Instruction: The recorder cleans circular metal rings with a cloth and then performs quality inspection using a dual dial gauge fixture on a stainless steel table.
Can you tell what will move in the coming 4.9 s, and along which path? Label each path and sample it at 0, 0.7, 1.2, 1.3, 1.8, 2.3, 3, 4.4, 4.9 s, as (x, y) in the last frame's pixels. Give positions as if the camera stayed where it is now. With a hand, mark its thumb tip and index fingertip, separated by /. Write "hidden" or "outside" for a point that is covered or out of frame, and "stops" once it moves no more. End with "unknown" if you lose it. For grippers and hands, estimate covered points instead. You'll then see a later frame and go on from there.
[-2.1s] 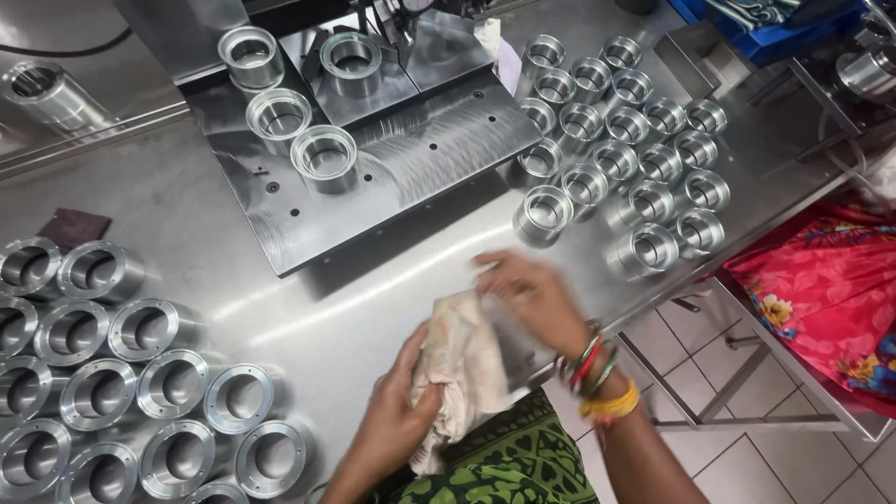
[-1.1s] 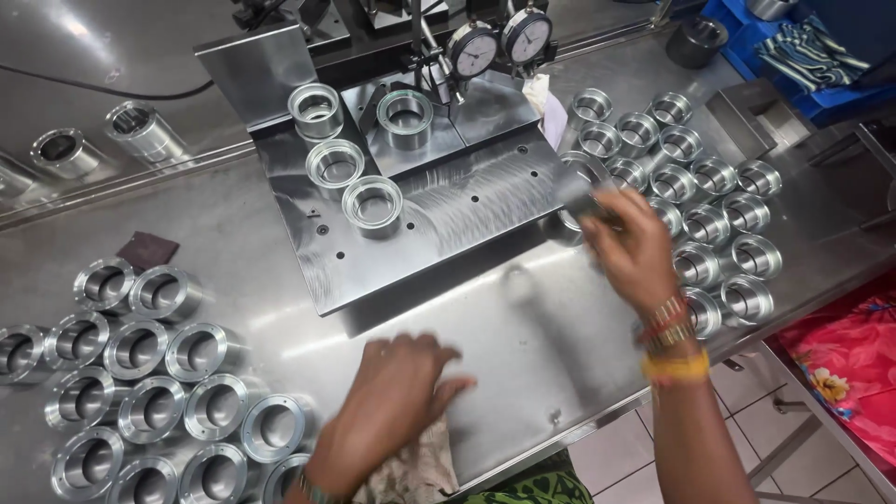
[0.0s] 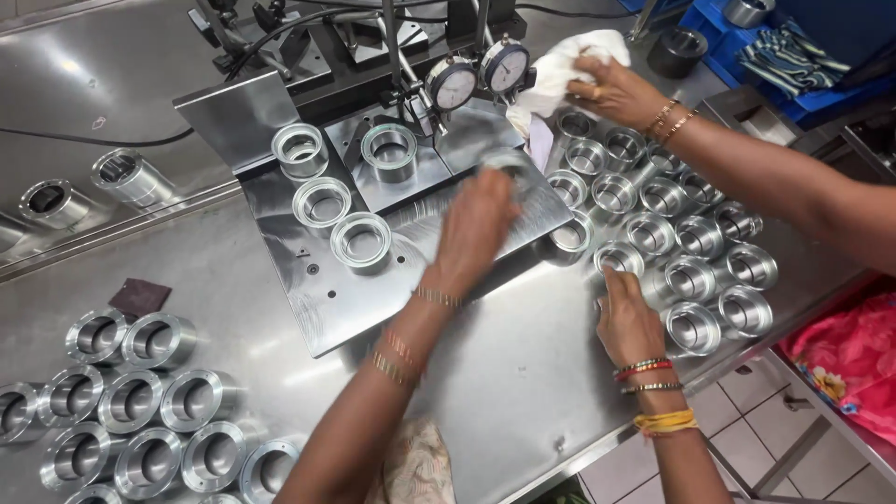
shiny steel ring: (501, 171) (507, 422) (478, 431) stops
shiny steel ring: (617, 262) (489, 157) (467, 122) (467, 119) (512, 290) (472, 351) (463, 372) stops
green-tinted steel ring: (389, 151) (389, 151) (389, 151) (389, 151) (389, 151) (448, 181) (466, 127) (457, 130) (457, 130)
left hand: (516, 210)/(505, 195) (533, 427)/(485, 416) (473, 196)/(464, 146) (471, 185)/(469, 129) (504, 305)/(513, 286) (488, 379)/(476, 367) (488, 413)/(483, 378) (485, 429)/(489, 397) (482, 427)/(487, 396)
right hand: (578, 99)/(564, 89) (506, 186)/(496, 172) (473, 148)/(461, 134) (488, 143)/(481, 123) (498, 196)/(483, 176) (456, 207)/(447, 190) (474, 145)/(451, 129) (478, 35)/(470, 40) (467, 36)/(466, 42)

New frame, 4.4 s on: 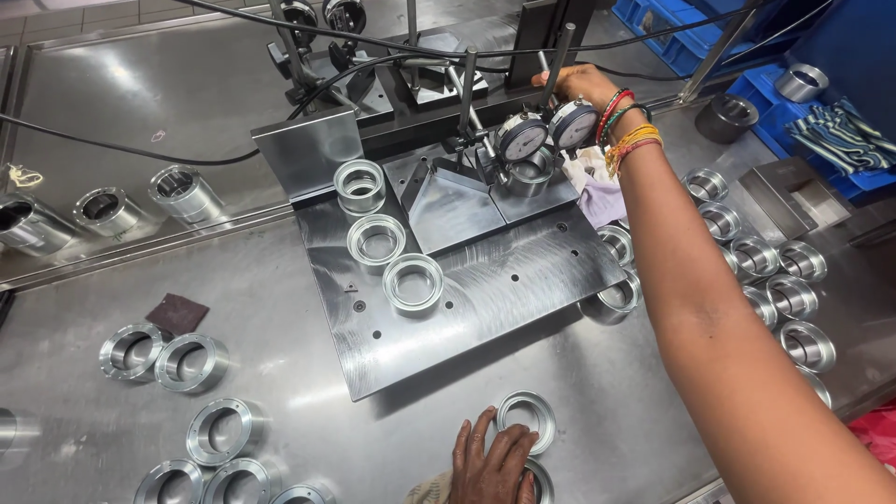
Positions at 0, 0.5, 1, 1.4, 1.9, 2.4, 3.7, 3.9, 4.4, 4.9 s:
left hand: (525, 475)/(530, 441) (523, 473)/(528, 440) (526, 472)/(531, 436) (528, 468)/(533, 425) (523, 470)/(527, 431) (523, 471)/(527, 433) (517, 476)/(524, 434) (516, 475)/(524, 434) (517, 471)/(524, 432) (514, 450)/(522, 409)
right hand: (543, 78)/(534, 82) (534, 79)/(531, 84) (622, 76)/(623, 60) (599, 162)/(579, 161) (549, 98)/(532, 91) (548, 93)/(533, 93) (546, 89)/(531, 98) (546, 91)/(530, 99) (584, 93)/(584, 79) (509, 194)/(505, 166)

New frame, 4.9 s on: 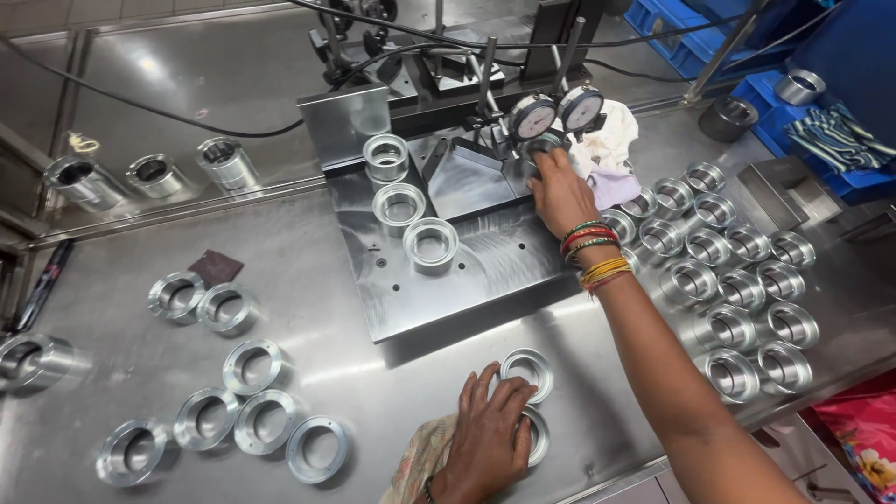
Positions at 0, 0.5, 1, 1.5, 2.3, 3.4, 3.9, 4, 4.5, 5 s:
green-tinted steel ring: (543, 151) (467, 175) (464, 165) stops
shiny steel ring: (621, 279) (621, 279) (621, 279) (652, 299) (535, 150) hidden hidden hidden hidden (461, 335)
left hand: (522, 427)/(531, 389) (519, 425)/(526, 387) (512, 425)/(514, 387) (510, 425)/(516, 389) (512, 421)/(518, 385) (562, 436)/(543, 416) (551, 438)/(538, 406) (551, 436)/(541, 400) (547, 433)/(537, 404) (538, 446)/(526, 418)
right hand: (531, 181)/(530, 154) (469, 204)/(468, 190) (660, 256)/(668, 234) (640, 305)/(656, 299) (527, 171)/(531, 158) (448, 361)/(441, 333) (423, 301)/(419, 272) (420, 308)/(414, 277) (437, 299)/(429, 278) (523, 327)/(500, 312)

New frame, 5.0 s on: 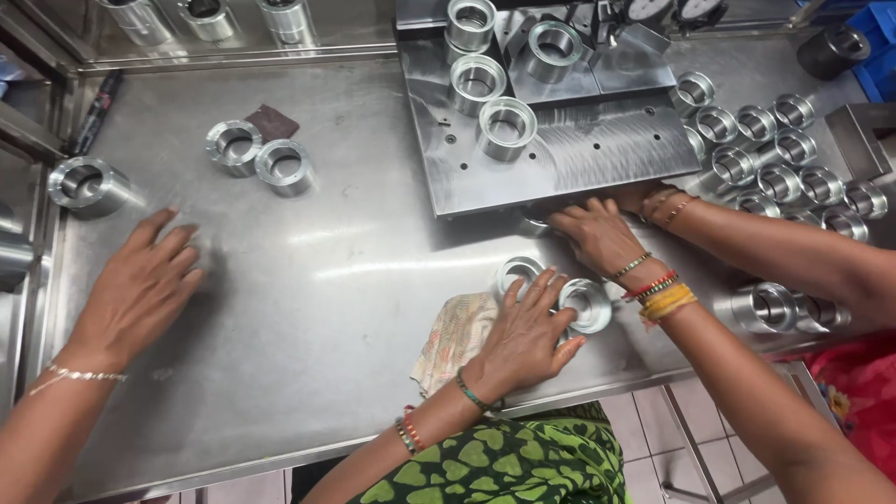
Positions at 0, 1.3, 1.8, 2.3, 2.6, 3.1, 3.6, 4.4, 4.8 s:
shiny steel ring: (584, 305) (584, 305) (584, 305) (584, 305) (584, 305) (585, 340) (569, 351) stops
shiny steel ring: (539, 220) (590, 280) stops
shiny steel ring: (769, 307) (786, 307) (731, 234) (645, 62) (644, 55) (636, 293) (605, 323) stops
shiny steel ring: hidden (715, 144) (715, 144) (715, 144) (715, 144) (715, 144) (712, 168) (664, 55) (661, 50)
left hand: (583, 343)/(570, 320) (572, 349)/(585, 299) (575, 338)/(559, 312) (567, 336)/(557, 314) (564, 337)/(557, 311) (598, 345)/(598, 289) (600, 347)/(591, 328) (586, 344)/(592, 320) (583, 336)/(593, 315)
right hand: (574, 241)/(552, 224) (731, 290)/(733, 268) (735, 259)/(733, 251) (643, 89)/(642, 78) (634, 77)/(632, 68) (640, 321)/(636, 304) (679, 213)/(684, 197) (641, 95)/(642, 80) (638, 81)/(643, 71)

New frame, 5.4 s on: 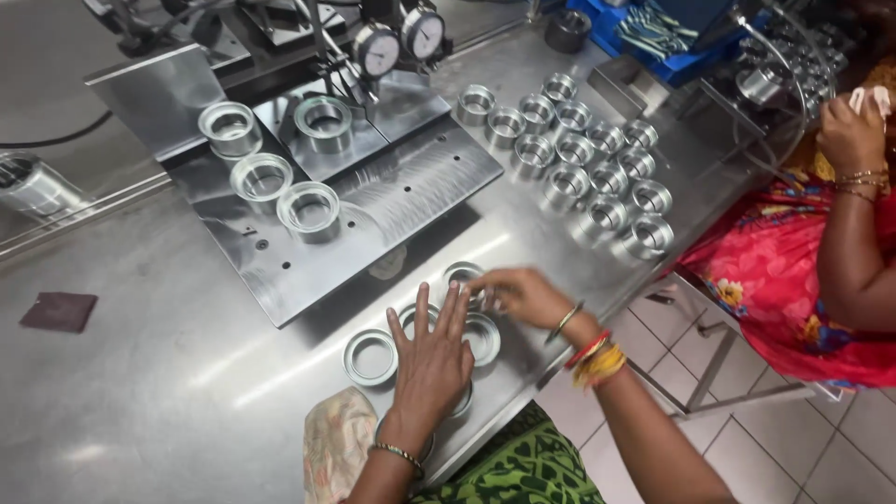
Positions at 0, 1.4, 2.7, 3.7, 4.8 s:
shiny steel ring: (452, 393) (434, 415) stops
shiny steel ring: (475, 339) (475, 339) (428, 346) (415, 353) (415, 353)
shiny steel ring: (465, 284) (373, 294) stops
shiny steel ring: (567, 183) (385, 81) (463, 353) stops
shiny steel ring: (605, 214) (605, 214) (588, 228) (392, 76) (429, 308)
shiny steel ring: (650, 234) (650, 234) (650, 234) (650, 234) (639, 217)
left hand: (466, 346)/(459, 295) (446, 350)/(416, 313) (461, 339)/(401, 301) (453, 349)/(417, 298) (451, 347)/(430, 320)
right hand: (497, 290)/(479, 279) (387, 106)/(386, 95) (578, 240)/(583, 217) (389, 103)/(389, 95) (611, 215)/(633, 201)

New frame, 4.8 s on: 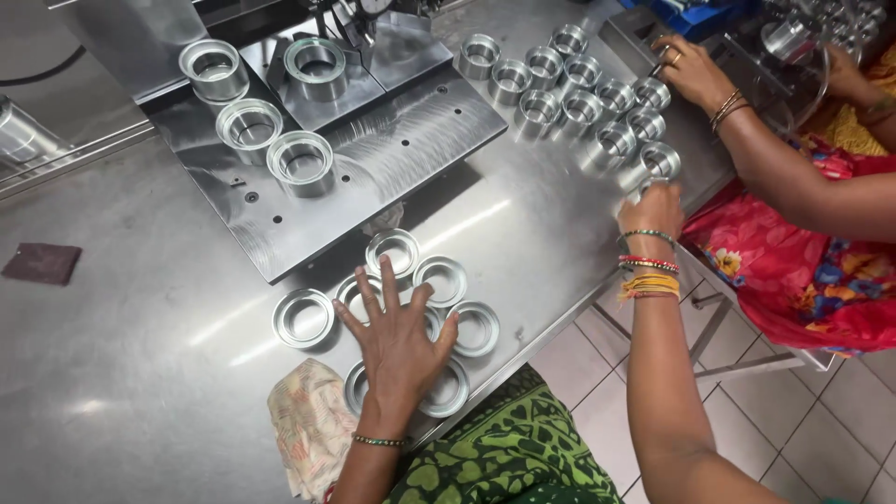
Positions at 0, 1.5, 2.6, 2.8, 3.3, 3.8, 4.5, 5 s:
shiny steel ring: (651, 193) (446, 136) (477, 278) stops
shiny steel ring: (615, 140) (615, 140) (514, 186) (474, 99) (397, 19) (441, 187) (418, 218) (418, 218)
shiny steel ring: hidden hidden (584, 198) (584, 198) (584, 198) (584, 198) (552, 154) (479, 107)
left hand: (450, 318)/(429, 290) (457, 312)/(427, 270) (446, 311)/(417, 280) (448, 314)/(420, 280) (440, 318)/(414, 283) (446, 302)/(416, 270) stops
right hand: (621, 190)/(645, 176) (464, 149)/(465, 148) (521, 196)/(527, 199) (485, 121)/(488, 111) (397, 49)/(398, 38) (463, 202)/(461, 197) (526, 178)/(547, 153) (487, 129)/(488, 114)

